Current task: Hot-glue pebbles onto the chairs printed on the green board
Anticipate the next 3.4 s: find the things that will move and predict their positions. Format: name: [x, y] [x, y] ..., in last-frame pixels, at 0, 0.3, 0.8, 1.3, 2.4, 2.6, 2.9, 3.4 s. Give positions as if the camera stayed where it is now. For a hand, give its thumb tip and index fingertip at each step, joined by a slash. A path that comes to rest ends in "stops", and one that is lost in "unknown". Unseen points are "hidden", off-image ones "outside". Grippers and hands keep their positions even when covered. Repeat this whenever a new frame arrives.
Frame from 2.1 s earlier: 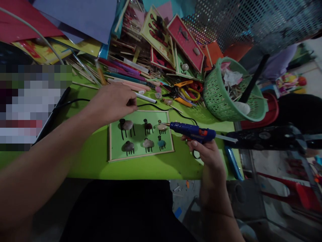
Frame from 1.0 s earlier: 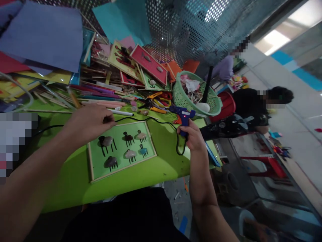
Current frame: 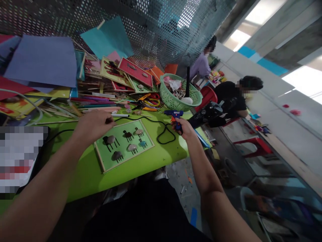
blue hot glue gun: [175, 116] [175, 117] [174, 120] [169, 119] stops
right hand: [174, 118]/[174, 120] [173, 118]/[176, 120] [178, 122]/[180, 125] [181, 111]/[172, 116] [142, 128]/[140, 127] [155, 116]/[149, 116] [149, 124]/[147, 123] [138, 134]/[136, 135]

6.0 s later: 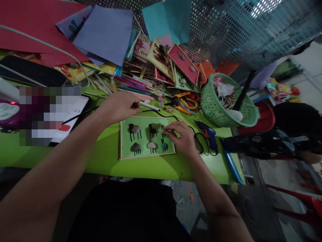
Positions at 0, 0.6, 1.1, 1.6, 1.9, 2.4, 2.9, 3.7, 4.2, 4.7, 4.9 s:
right hand: [165, 131]/[163, 130] [171, 129]/[169, 129] [163, 133]/[162, 132] [165, 130]/[163, 129] [157, 131]/[155, 129] [151, 129]/[148, 125] [136, 132]/[129, 130] [178, 140]/[175, 139] [184, 135]/[181, 134] [177, 130]/[173, 128] [165, 127]/[157, 124]

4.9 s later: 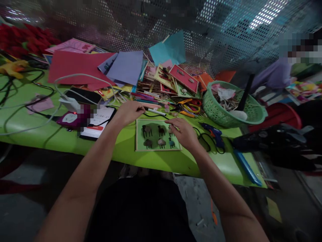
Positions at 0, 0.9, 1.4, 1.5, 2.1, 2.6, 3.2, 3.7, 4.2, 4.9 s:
green framed board with pebbles: [157, 135] [157, 135] [157, 135] [157, 135] [157, 135] [157, 135] [156, 142] [148, 152] [151, 160] [155, 169]
left hand: [142, 113]/[144, 114] [140, 119]/[142, 119] [141, 118]/[141, 119] [141, 118]/[141, 119] [144, 120]/[143, 120] [143, 119]/[144, 119] [124, 167]/[121, 164] [122, 169]/[120, 163] [121, 171]/[123, 169] [133, 171]/[138, 166]
right hand: [170, 125]/[164, 124] [158, 125]/[154, 120] [175, 122]/[175, 120] [175, 123]/[175, 120] [179, 126]/[176, 121] [179, 127]/[176, 123] [177, 131]/[176, 131] [174, 141]/[174, 142] [178, 149]/[174, 149] [180, 151]/[173, 150]

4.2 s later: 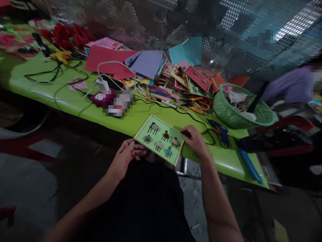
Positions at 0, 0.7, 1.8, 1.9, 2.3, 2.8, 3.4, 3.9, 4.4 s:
green framed board with pebbles: [159, 140] [163, 147] [162, 129] [163, 128] [165, 124] [166, 124] [169, 121] stops
left hand: [135, 141]/[136, 142] [146, 140]/[150, 141] [161, 105]/[156, 106] unknown
right hand: [185, 136]/[181, 135] [186, 138]/[180, 136] [187, 123]/[185, 119] [190, 118]/[188, 116] [191, 116]/[190, 120] [191, 116]/[191, 120] [192, 107]/[192, 112] stops

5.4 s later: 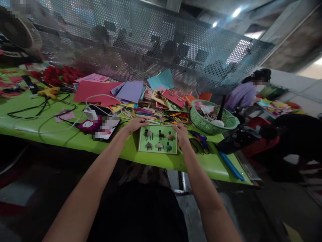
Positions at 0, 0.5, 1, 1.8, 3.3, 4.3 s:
left hand: [150, 125]/[147, 127] [148, 122]/[146, 126] [149, 123]/[147, 126] [148, 122]/[146, 126] [157, 127]/[153, 129] [152, 121]/[151, 125]

